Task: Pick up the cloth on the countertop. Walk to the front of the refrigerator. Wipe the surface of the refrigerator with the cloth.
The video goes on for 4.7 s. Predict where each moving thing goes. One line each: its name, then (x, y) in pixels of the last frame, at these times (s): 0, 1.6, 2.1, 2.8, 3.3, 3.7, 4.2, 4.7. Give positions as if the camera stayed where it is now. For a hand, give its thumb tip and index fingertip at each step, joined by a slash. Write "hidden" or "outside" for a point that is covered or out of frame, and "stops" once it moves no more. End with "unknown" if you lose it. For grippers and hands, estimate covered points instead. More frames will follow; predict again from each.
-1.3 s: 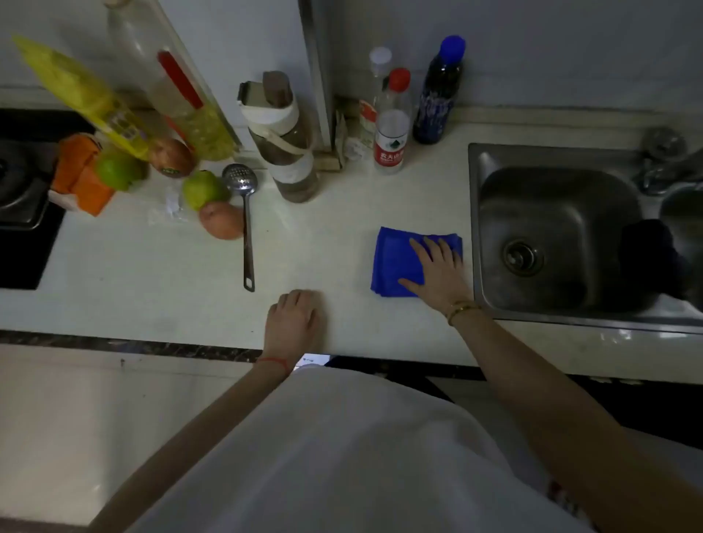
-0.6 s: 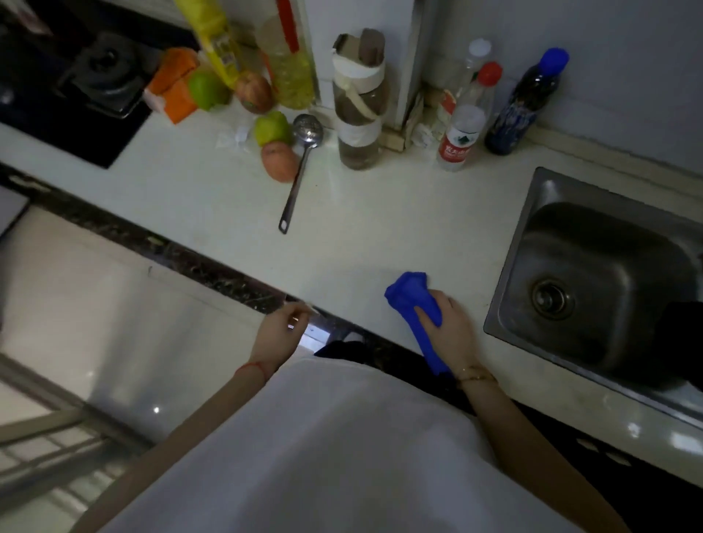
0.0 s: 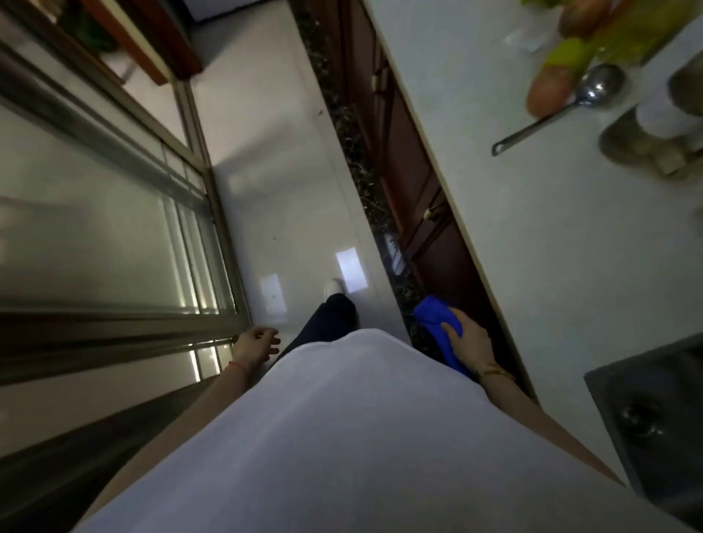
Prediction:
blue cloth: (438, 326) (306, 4) outside outside outside outside outside outside
right hand: (445, 327)/(447, 310) (308, 1)/(319, 9) outside outside outside outside outside outside

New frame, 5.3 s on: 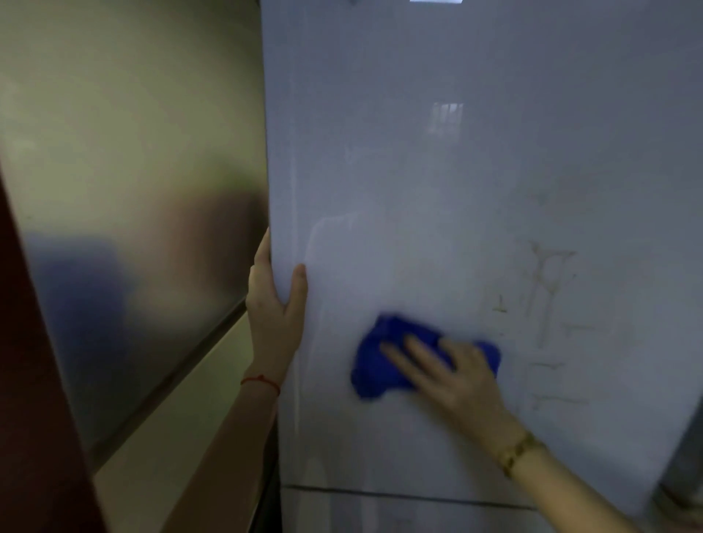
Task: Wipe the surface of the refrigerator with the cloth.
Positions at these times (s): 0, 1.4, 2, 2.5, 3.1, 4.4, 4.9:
blue cloth: (409, 352) (443, 143) (455, 130) (439, 245) (409, 368) (562, 263) (581, 293)
left hand: (300, 263)/(269, 229) (303, 245)/(264, 206) (306, 248)/(267, 209) (314, 282)/(262, 248) stops
right hand: (423, 355)/(392, 343) (446, 152)/(447, 114) (453, 141)/(458, 104) (445, 260)/(434, 233) (419, 373)/(391, 361) (575, 281)/(577, 249) (589, 310)/(594, 281)

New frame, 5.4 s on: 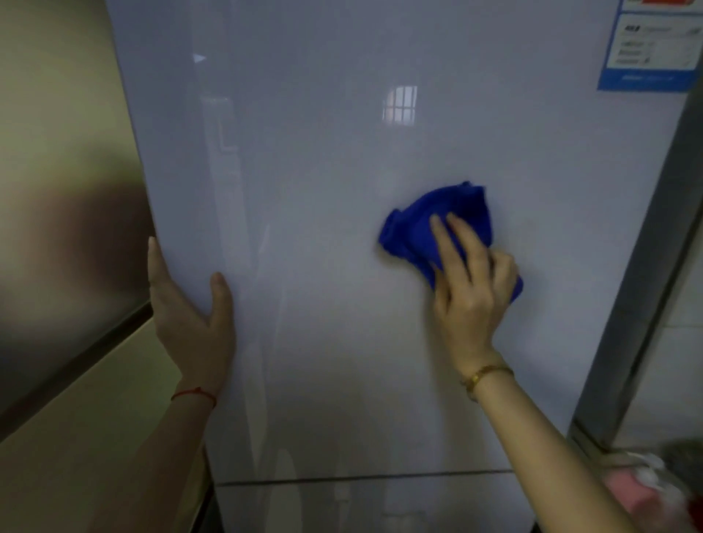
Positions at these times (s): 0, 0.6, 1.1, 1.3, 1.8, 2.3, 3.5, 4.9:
blue cloth: (443, 232) (423, 352) (465, 263) (385, 326) (325, 298) (313, 231) (503, 162) (393, 431)
left hand: (212, 274)/(146, 246) (210, 275)/(147, 249) (211, 274)/(147, 249) (211, 274)/(147, 247) (214, 274)/(146, 244) (214, 272)/(142, 240) (249, 285)/(199, 249) (265, 405)/(234, 373)
right hand: (458, 252)/(448, 219) (434, 369)/(417, 346) (462, 272)/(474, 242) (395, 334)/(374, 316) (338, 299)/(309, 284) (331, 237)/(303, 213) (508, 176)/(513, 139) (408, 431)/(380, 425)

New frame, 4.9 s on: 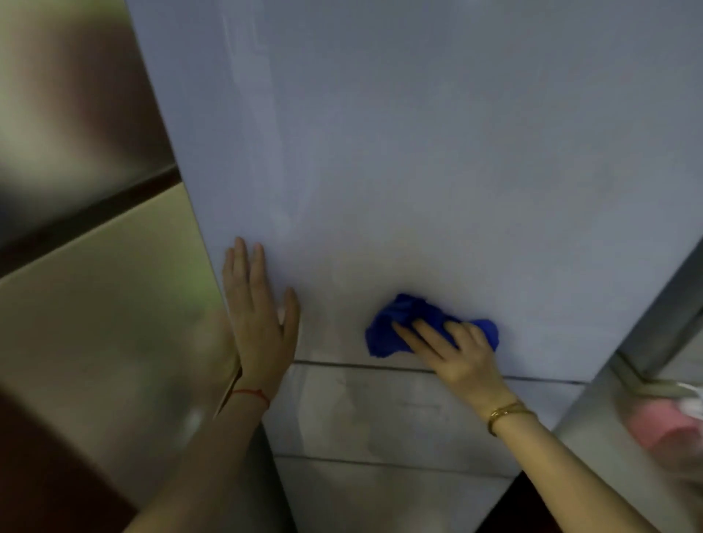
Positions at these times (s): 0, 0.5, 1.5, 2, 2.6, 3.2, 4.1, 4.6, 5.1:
blue cloth: (417, 326) (354, 383) (367, 430) (369, 405) (341, 385) (322, 398) (394, 396) (455, 418) (451, 410)
left hand: (285, 284)/(252, 249) (280, 403)/(259, 381) (283, 410)/(262, 397) stops
right hand: (434, 329)/(404, 318) (367, 388)/(341, 381) (377, 429)/(360, 430) (373, 406)/(366, 401) (338, 390)/(338, 378) (322, 400)/(313, 395) (394, 402)/(397, 387) (451, 421)/(465, 410) (445, 413)/(457, 402)

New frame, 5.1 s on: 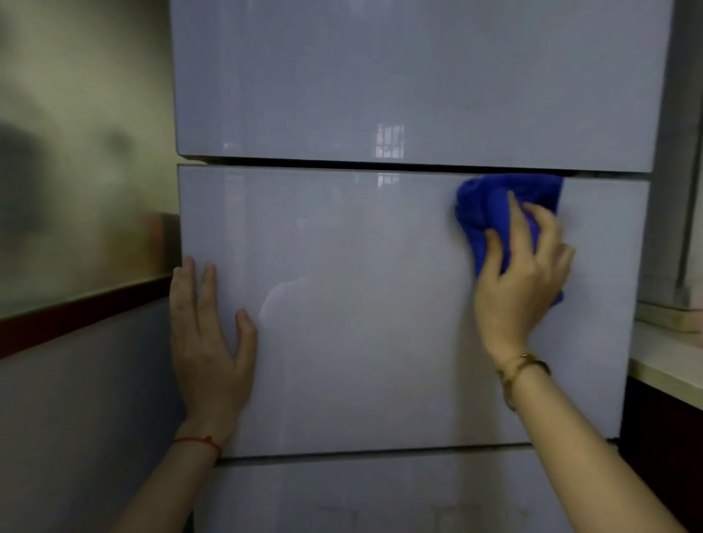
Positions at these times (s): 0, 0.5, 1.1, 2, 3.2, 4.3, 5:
blue cloth: (509, 220) (469, 216) (439, 243) outside outside (409, 529) (373, 506)
left hand: (234, 308)/(202, 269) (233, 309)/(201, 270) (234, 307)/(203, 269) outside/(211, 528) outside stops
right hand: (501, 228)/(514, 199) (465, 225)/(475, 193) (435, 260)/(441, 230) outside outside outside/(413, 531) (389, 511)/(367, 504)

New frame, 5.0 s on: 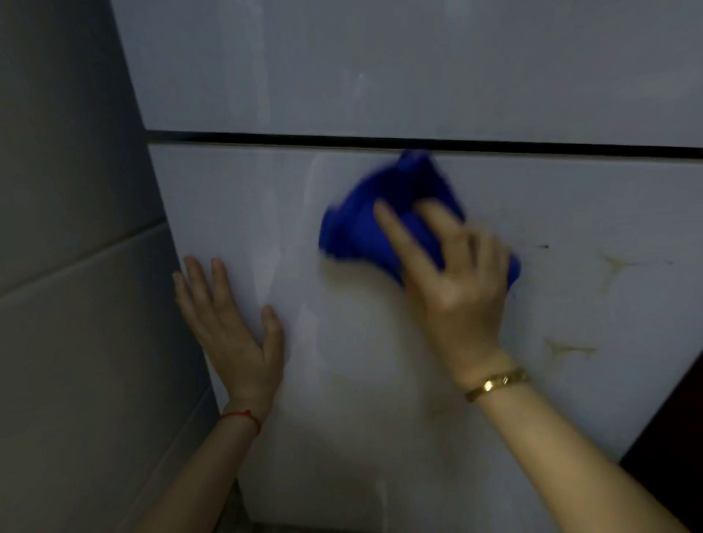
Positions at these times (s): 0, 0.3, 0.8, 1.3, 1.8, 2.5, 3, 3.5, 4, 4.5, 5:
blue cloth: (401, 219) (419, 344) (430, 379) (416, 430) (399, 419) (375, 380) (390, 414) (432, 379) (475, 348) (529, 378) (480, 433)
left hand: (261, 297)/(205, 260) (261, 299)/(208, 260) (261, 296)/(209, 260) (262, 296)/(210, 261) (263, 295)/(210, 261) (263, 308)/(213, 269) (263, 311)/(213, 269) (279, 300)/(214, 270) stops
right hand: (423, 235)/(393, 205) (452, 350)/(412, 335) (462, 377)/(423, 366) (435, 430)/(403, 417) (421, 417)/(390, 409) (397, 387)/(364, 378) (409, 412)/(377, 399) (458, 381)/(426, 363) (494, 354)/(478, 324) (539, 388)/(545, 355) (503, 443)/(470, 417)

